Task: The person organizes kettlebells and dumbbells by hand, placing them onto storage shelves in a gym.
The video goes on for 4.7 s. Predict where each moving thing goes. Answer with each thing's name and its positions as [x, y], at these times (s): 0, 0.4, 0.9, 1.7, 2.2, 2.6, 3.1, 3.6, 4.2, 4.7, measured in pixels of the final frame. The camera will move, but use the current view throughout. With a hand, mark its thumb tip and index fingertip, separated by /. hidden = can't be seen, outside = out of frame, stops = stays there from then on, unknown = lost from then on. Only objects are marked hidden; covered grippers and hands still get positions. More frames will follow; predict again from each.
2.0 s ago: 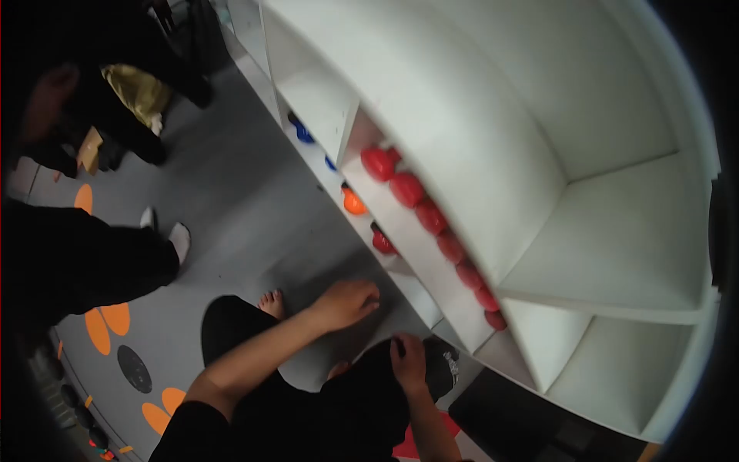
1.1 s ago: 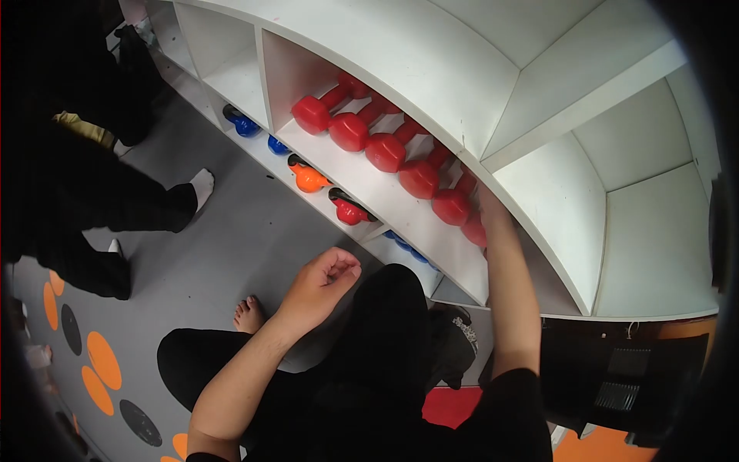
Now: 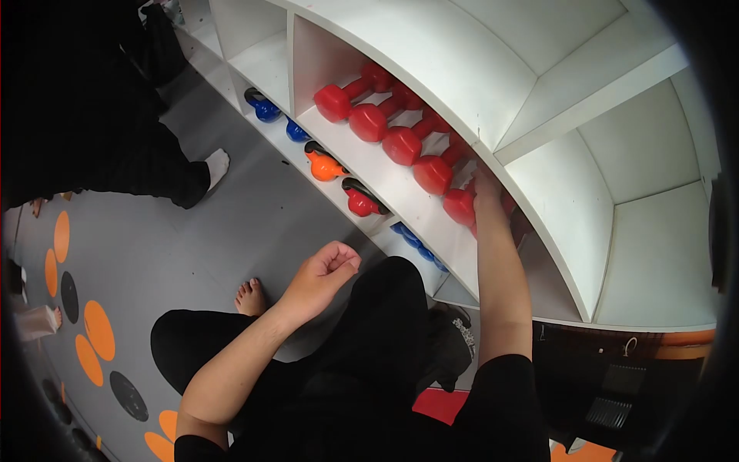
red hex dumbbell: [471, 194] [471, 215] [427, 246] [341, 307] [328, 311] [337, 294] [345, 302] [324, 275] [253, 307] hidden
red hex dumbbell: [506, 206] [506, 206] [506, 206] [494, 220] [493, 220] [492, 247] [471, 269] [394, 294] [360, 370] hidden
left hand: [355, 263]/[357, 262] [366, 267]/[365, 258] [392, 285]/[375, 220] [365, 303]/[357, 304] [354, 306]/[345, 306] [363, 293]/[351, 295] [369, 300]/[363, 295] [346, 280]/[341, 271] [285, 318]/[275, 294] unknown
right hand: [474, 162]/[481, 160] [467, 199]/[477, 197] [408, 235]/[421, 223] [502, 180]/[506, 177] [497, 178]/[504, 177] [487, 225]/[497, 226] [458, 253]/[467, 253] [367, 288]/[378, 272] [324, 361]/[334, 347] unknown

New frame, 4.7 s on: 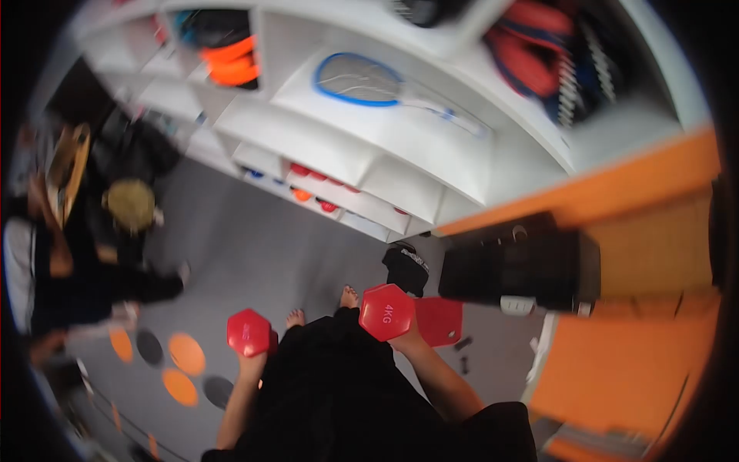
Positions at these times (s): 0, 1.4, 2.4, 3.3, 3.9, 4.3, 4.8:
red hex dumbbell: [252, 335] [520, 390] [475, 325] stops
red hex dumbbell: [387, 313] [505, 456] [485, 371] [484, 346] stops
left hand: [264, 327]/[263, 327] [515, 399]/[524, 395] [478, 329]/[476, 326] [490, 350]/[491, 343] [497, 354]/[496, 351] [483, 367]/[477, 366] [443, 415]/[434, 414]
right hand: [363, 315]/[367, 297] [505, 450]/[506, 451] [482, 368]/[483, 368] [486, 341]/[486, 342] [503, 377]/[498, 376] [501, 422]/[497, 420] [520, 404]/[517, 403]

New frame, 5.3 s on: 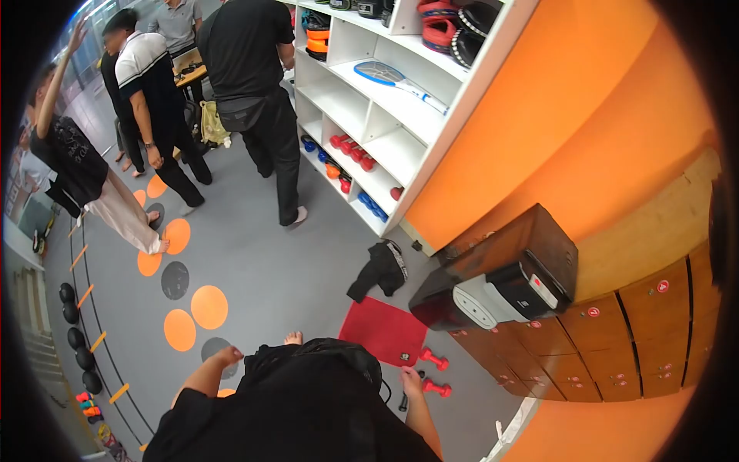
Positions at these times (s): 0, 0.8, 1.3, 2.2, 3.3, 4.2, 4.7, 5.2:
red hex dumbbell: hidden hidden hidden [370, 158] [370, 158] [376, 167] [364, 171] [374, 173]
left hand: [243, 356]/[238, 354] [253, 288]/[253, 286] [261, 209]/[261, 205] [345, 202]/[348, 199] [337, 211]/[336, 208] [337, 199]/[336, 194] [338, 186]/[335, 180] [338, 185]/[337, 181]
right hand: [403, 371]/[404, 366] [392, 295]/[390, 297] [383, 214]/[383, 215] [349, 208]/[351, 205] [374, 159]/[382, 161] [374, 165]/[378, 164] [362, 170]/[366, 168] [372, 172]/[376, 171]

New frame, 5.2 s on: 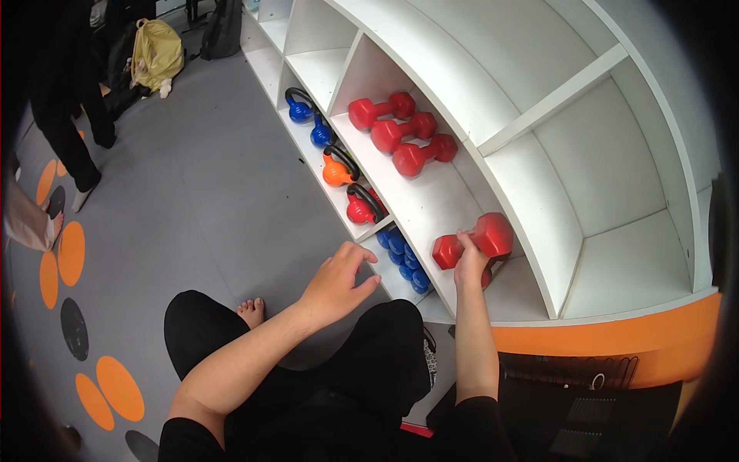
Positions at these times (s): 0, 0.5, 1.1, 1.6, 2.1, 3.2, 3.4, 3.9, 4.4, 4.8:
red hex dumbbell: [472, 244] [470, 242] [468, 249] [466, 252] [469, 253] [430, 403] [407, 446] outside outside outside
red hex dumbbell: [424, 154] [424, 154] [410, 171] [420, 167] [389, 210] [396, 325] [396, 348] [371, 399] [327, 427] [370, 456]
left hand: [376, 280]/[371, 262] [387, 246]/[383, 233] [440, 162]/[441, 148] [442, 178]/[439, 161] [402, 229]/[407, 214] [397, 340]/[409, 333] [391, 362]/[404, 359] [367, 409]/[374, 407] [324, 433]/[330, 431] [367, 460]/[373, 458]
right hand: [459, 232]/[471, 231] [457, 235]/[463, 235] [455, 237]/[470, 235] [452, 240]/[468, 236] [460, 239]/[468, 242] [424, 389]/[429, 392] [409, 431]/[415, 433] outside outside outside

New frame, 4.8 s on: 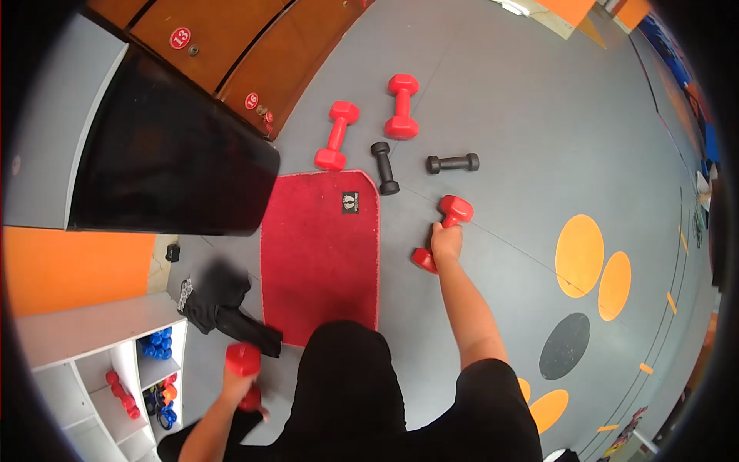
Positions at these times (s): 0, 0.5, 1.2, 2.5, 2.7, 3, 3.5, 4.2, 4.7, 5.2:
red hex dumbbell: [245, 375] [354, 222] [364, 219] stops
red hex dumbbell: hidden hidden hidden [119, 390] [119, 390] [117, 396] [229, 390] [413, 293] [419, 277] [418, 280]
left hand: [258, 370]/[253, 364] [366, 228]/[369, 226] [250, 326]/[241, 291] [122, 389]/[122, 390] [123, 391]/[122, 389] [126, 399]/[117, 396] [231, 402]/[229, 389] [179, 372]/[175, 359] [113, 377]/[111, 377] [123, 400]/[120, 402]
right hand: [440, 224]/[450, 231] [438, 223]/[449, 228] [436, 224]/[445, 230] [165, 383]/[168, 373] [181, 399]/[181, 391] [188, 399]/[186, 383] [235, 409]/[208, 385] [411, 322]/[410, 308] [406, 317]/[404, 303] [208, 391]/[209, 383]

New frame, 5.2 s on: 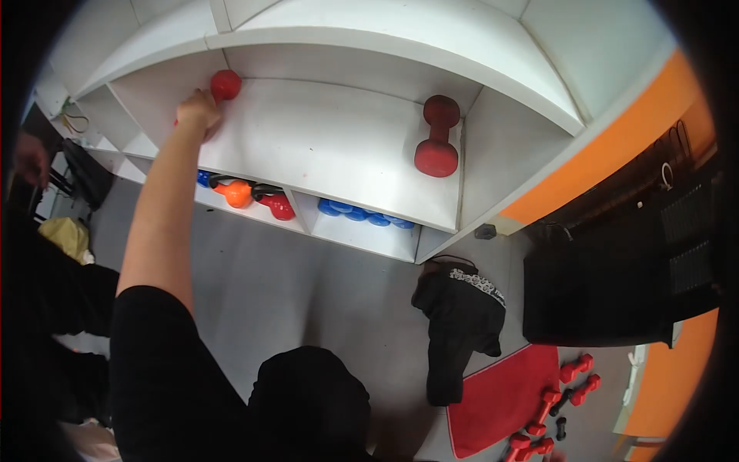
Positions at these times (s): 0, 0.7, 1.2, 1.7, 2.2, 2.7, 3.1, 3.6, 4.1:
red hex dumbbell: [209, 102] [217, 104] [231, 114] [237, 124] [433, 372] [516, 414] [519, 421] stops
dark red round dumbbell: [439, 137] [438, 136] [447, 166] [456, 440] outside outside outside outside [485, 456]
left hand: [215, 105]/[206, 94] [213, 118]/[207, 113] [242, 119]/[234, 114] [254, 127]/[253, 115] [443, 399]/[448, 390] [516, 424]/[514, 425] [524, 422]/[530, 422] [445, 446]/[454, 426] [396, 334]/[394, 311]
right hand: [548, 454]/[554, 450] [424, 137]/[435, 136] [428, 147]/[443, 147] [445, 455]/[448, 437] outside/[493, 461] outside outside outside [490, 451]/[490, 452]

